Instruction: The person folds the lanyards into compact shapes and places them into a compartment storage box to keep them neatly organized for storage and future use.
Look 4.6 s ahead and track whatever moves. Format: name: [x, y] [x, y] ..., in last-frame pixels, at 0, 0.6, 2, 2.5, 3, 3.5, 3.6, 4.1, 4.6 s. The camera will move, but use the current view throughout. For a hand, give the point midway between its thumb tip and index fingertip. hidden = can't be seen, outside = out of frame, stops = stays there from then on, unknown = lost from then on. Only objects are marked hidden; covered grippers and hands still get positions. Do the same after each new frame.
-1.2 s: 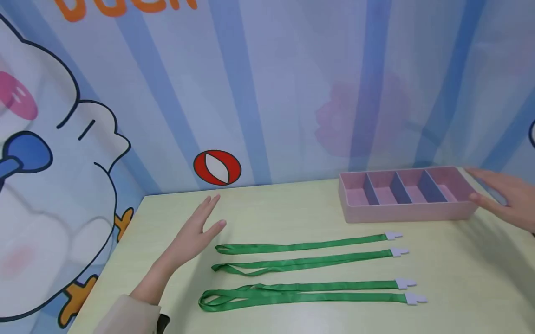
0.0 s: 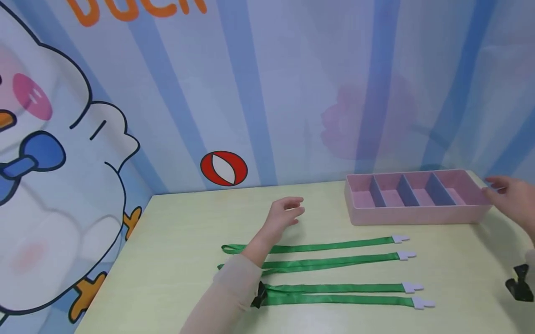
pink compartment storage box: [416, 199] [416, 199] [412, 199] [401, 201] [388, 201] [375, 201] [372, 202] [359, 201] [348, 203]
left hand: [300, 201] [331, 195] [345, 194] [334, 195] [322, 196] [310, 196] [308, 196] [297, 197] [288, 198]
right hand: [468, 180] [470, 185] [461, 188] [446, 189] [431, 190] [415, 191] [413, 190] [400, 191] [390, 191]

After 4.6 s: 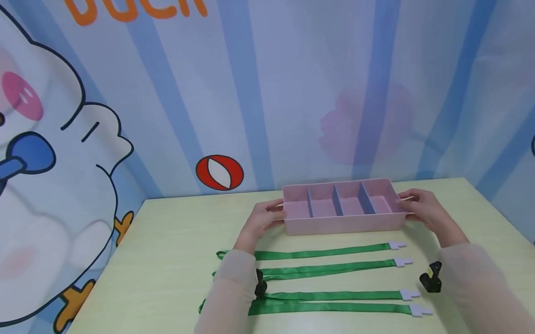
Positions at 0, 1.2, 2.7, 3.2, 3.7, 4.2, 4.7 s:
pink compartment storage box: [344, 208] [326, 208] [309, 209] stops
left hand: [284, 203] [268, 204] [254, 205] [253, 204] [242, 213] [238, 237] [233, 248]
right hand: [385, 196] [368, 198] [353, 198] [353, 197] [360, 194] [368, 210] [375, 230]

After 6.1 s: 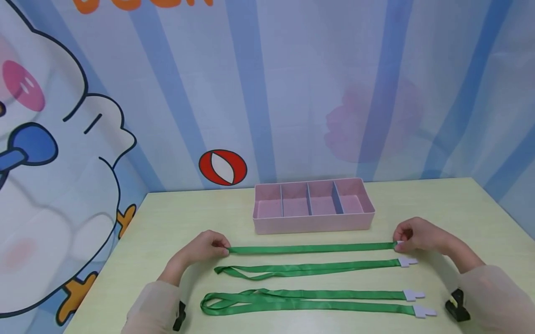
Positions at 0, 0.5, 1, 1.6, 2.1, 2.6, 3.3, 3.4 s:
green lanyard with white clip: [313, 249] [317, 242] [321, 233] [323, 226] [326, 224] [329, 224] [327, 234] hidden
left hand: [232, 245] [233, 242] [234, 234] [233, 230] [232, 226] [236, 219] [250, 208] unknown
right hand: [384, 240] [391, 232] [399, 222] [403, 209] [406, 198] [404, 188] [387, 184] unknown

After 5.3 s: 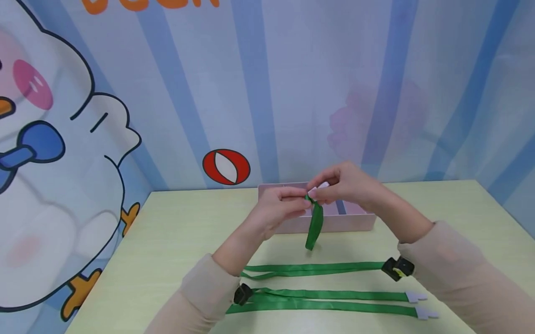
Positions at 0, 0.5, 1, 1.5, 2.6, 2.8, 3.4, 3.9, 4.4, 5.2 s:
green lanyard with white clip: [315, 224] [316, 224] [314, 222] [314, 222] [313, 218] [317, 218] [318, 209] [317, 208] [318, 210] [319, 216]
left hand: [306, 196] [304, 196] [300, 195] [302, 194] [268, 202] [273, 205] [273, 206] [272, 206] [275, 206] [277, 209]
right hand: [306, 192] [299, 184] [304, 187] [312, 218] [348, 231] [359, 220] [359, 202] [353, 202] stops

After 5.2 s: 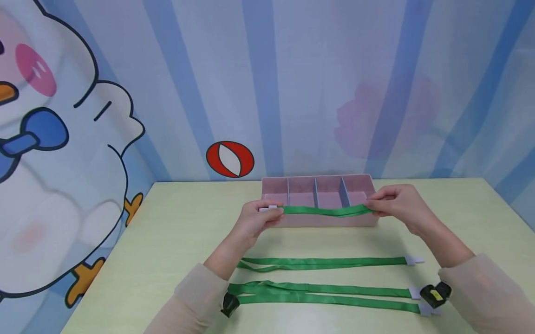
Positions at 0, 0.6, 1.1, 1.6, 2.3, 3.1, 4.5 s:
green lanyard with white clip: [324, 212] [324, 222] [319, 222] [316, 220] [316, 218] [320, 213] [321, 205]
left hand: [281, 204] [295, 203] [307, 205] [312, 206] [308, 203] [306, 199] [301, 201]
right hand: [357, 200] [341, 198] [322, 203] [317, 202] [311, 205] [319, 216] [338, 200]

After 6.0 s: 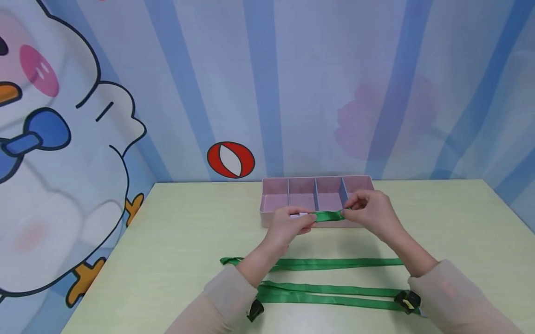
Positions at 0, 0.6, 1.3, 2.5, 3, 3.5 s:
left hand: [311, 211] [315, 209] [320, 210] [320, 206] [324, 211] [322, 210]
right hand: [337, 208] [330, 209] [322, 208] [321, 209] [324, 212] [330, 215]

